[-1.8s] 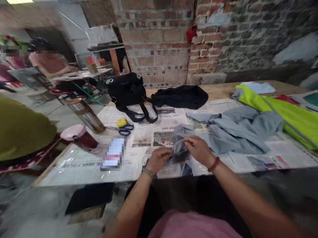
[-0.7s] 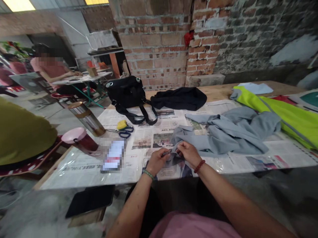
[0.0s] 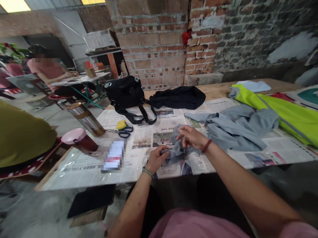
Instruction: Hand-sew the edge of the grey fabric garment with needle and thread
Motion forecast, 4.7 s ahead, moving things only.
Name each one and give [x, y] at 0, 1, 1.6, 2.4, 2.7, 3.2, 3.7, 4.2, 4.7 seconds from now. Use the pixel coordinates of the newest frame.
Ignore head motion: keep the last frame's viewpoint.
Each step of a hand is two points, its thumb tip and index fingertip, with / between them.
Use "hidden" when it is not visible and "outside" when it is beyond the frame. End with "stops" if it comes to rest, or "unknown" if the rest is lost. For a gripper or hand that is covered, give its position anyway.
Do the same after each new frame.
grey fabric garment: [225, 132] [214, 138] [226, 131] [216, 139] [217, 136] [226, 130] stops
sewing needle with thread: [179, 130] [198, 94] [191, 131] [194, 100] [198, 91] [170, 140] [170, 147] stops
left hand: [168, 153]/[168, 150] [166, 152]/[167, 148] [157, 149]/[161, 147] [164, 151]/[165, 149] [164, 151]/[166, 150] [167, 153]/[167, 151] [168, 153]/[168, 152] stops
right hand: [179, 130]/[180, 131] [198, 94]/[197, 95] [191, 132]/[191, 133] [193, 103]/[194, 102] [198, 91]/[198, 90] [174, 139]/[171, 140] [175, 147]/[171, 150] [174, 148]/[169, 153] [172, 149]/[165, 145]

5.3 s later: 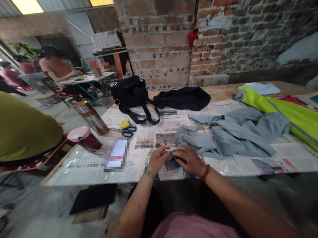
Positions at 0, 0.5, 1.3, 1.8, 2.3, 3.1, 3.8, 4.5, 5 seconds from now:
sewing needle with thread: [170, 151] [170, 151] [172, 151] [171, 150] [178, 150] [188, 110] [189, 125] [175, 159] [174, 158]
right hand: [178, 160]/[173, 156] [181, 156]/[176, 150] [182, 157]/[178, 153] [174, 156]/[173, 155] [182, 148]/[180, 151] [185, 116]/[187, 115] [187, 128]/[188, 130] [174, 163]/[175, 166] [174, 161]/[175, 163]

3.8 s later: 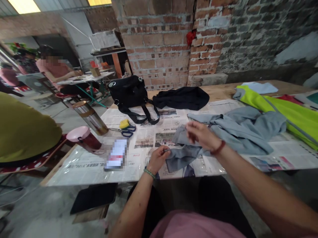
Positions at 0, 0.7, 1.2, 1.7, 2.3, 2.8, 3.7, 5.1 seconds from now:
sewing needle with thread: [188, 124] [174, 157] [174, 156] [174, 156] [176, 151] [177, 152] [175, 151] [180, 119]
left hand: [170, 152]/[170, 152] [170, 153]/[170, 153] [171, 155]/[173, 153] [171, 157]/[174, 157] [170, 157]/[174, 156] [169, 156]/[173, 156] [172, 156]/[174, 152] [167, 149]/[169, 150]
right hand: [186, 127]/[187, 129] [174, 161]/[174, 165] [174, 159]/[174, 161] [175, 157]/[176, 157] [187, 144]/[183, 140] [182, 154]/[179, 152] [177, 152]/[175, 154] [179, 121]/[180, 121]

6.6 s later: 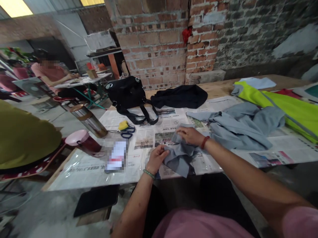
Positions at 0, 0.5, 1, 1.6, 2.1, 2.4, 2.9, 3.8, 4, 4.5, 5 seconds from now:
grey fabric garment: [229, 130] [228, 130] [228, 130] [229, 130] [230, 131] [229, 131] [229, 131] [233, 127] [236, 125] [232, 127] [228, 130]
sewing needle with thread: [177, 130] [172, 147] [170, 149] [170, 147] [169, 149] [171, 149] [177, 141] [182, 101] [185, 96] [185, 101] [169, 159]
right hand: [178, 133]/[175, 134] [178, 148]/[172, 151] [176, 149]/[170, 153] [180, 145]/[173, 141] [171, 153]/[170, 153] [173, 152]/[171, 153] [178, 140]/[178, 142] [184, 104]/[183, 102] [186, 99]/[185, 98] [187, 105]/[185, 104] [171, 160]/[169, 163]

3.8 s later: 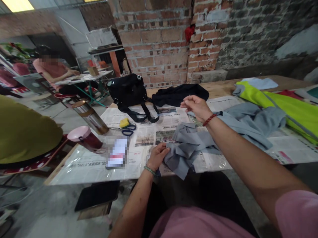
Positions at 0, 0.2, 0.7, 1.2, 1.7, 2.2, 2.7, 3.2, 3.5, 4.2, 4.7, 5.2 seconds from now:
grey fabric garment: [235, 126] [237, 124] [234, 126] [229, 129] [229, 129] [229, 130] [228, 129] [230, 130] [230, 130] [230, 128] [209, 138] [211, 138]
sewing needle with thread: [184, 99] [187, 95] [187, 99] [170, 156] [169, 154] [171, 151] [172, 145] [173, 142] [177, 137] [180, 114] [188, 95] [192, 88]
right hand: [186, 102]/[185, 101] [188, 97]/[187, 96] [189, 103]/[187, 102] [172, 157]/[169, 161] [170, 155]/[169, 159] [171, 152]/[172, 155] [178, 142]/[175, 143] [173, 142]/[174, 144] [176, 136]/[178, 137] [181, 116]/[181, 115] [186, 99]/[186, 99] [189, 92]/[189, 92]

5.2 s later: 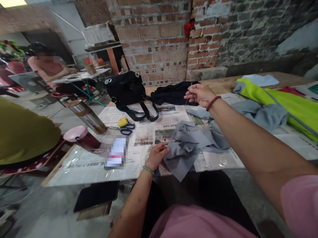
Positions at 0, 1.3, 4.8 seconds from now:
grey fabric garment: [211, 137] [232, 127] [230, 129]
sewing needle with thread: [191, 85] [199, 128] hidden
left hand: [170, 150]/[170, 145] [168, 168]/[179, 166] [164, 154]/[168, 150]
right hand: [189, 90]/[189, 89] [200, 129]/[199, 129] unknown

